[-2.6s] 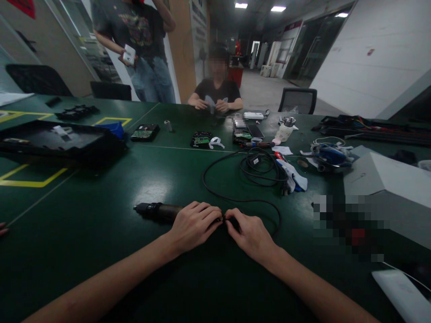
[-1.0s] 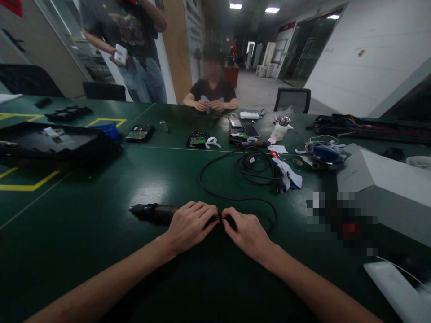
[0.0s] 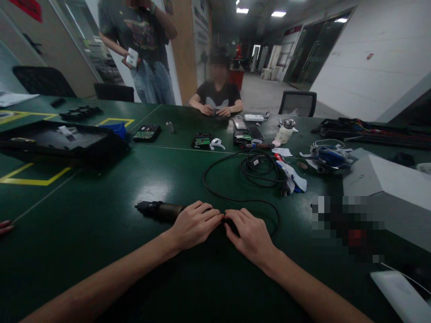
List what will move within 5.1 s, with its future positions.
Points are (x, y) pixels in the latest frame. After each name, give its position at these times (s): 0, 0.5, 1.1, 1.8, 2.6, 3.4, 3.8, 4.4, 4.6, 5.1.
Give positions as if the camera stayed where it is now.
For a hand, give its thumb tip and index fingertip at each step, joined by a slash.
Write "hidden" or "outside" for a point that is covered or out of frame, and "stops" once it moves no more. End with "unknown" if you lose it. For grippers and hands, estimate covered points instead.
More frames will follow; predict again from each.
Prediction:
black electric screwdriver: (177, 214) (116, 189) (77, 184) (158, 203) (178, 207) stops
black power cable: (242, 201) (207, 192) (175, 180) (245, 187) (241, 199) stops
left hand: (218, 222)/(223, 216) (155, 191)/(160, 187) (131, 179)/(129, 178) (219, 243)/(221, 239) (221, 217)/(222, 210) (220, 218)/(225, 210) (221, 218)/(225, 210) (222, 217)/(223, 210) (222, 218)/(226, 211) (222, 215)/(223, 209)
right hand: (229, 224)/(225, 217) (235, 223)/(226, 217) (237, 221)/(228, 216) (228, 230)/(217, 225) (233, 221)/(225, 212) (232, 216)/(227, 211) stops

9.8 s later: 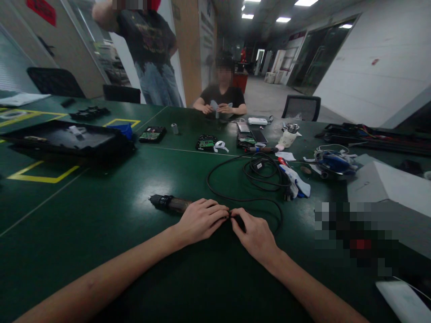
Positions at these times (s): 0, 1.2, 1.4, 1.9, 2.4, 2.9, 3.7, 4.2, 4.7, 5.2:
black electric screwdriver: (185, 207) (186, 207) (186, 208) (186, 208) (186, 207) (185, 208) (128, 200) (51, 190) (47, 193) (149, 206)
black power cable: (246, 199) (246, 200) (246, 200) (246, 201) (246, 200) (247, 200) (219, 199) (164, 176) (176, 186) (240, 190)
left hand: (225, 220)/(229, 214) (226, 218)/(227, 211) (225, 220)/(229, 214) (226, 218)/(226, 211) (225, 220)/(231, 214) (226, 217)/(225, 213) (163, 210)/(172, 205) (95, 188)/(102, 183) (132, 200)/(130, 207) (228, 237)/(228, 238)
right hand: (234, 220)/(231, 216) (234, 220)/(231, 216) (234, 220)/(231, 216) (235, 220)/(230, 215) (234, 220)/(231, 217) (234, 220)/(230, 215) (242, 222)/(233, 216) (242, 221)/(234, 218) (238, 226)/(228, 223) (237, 237)/(227, 235)

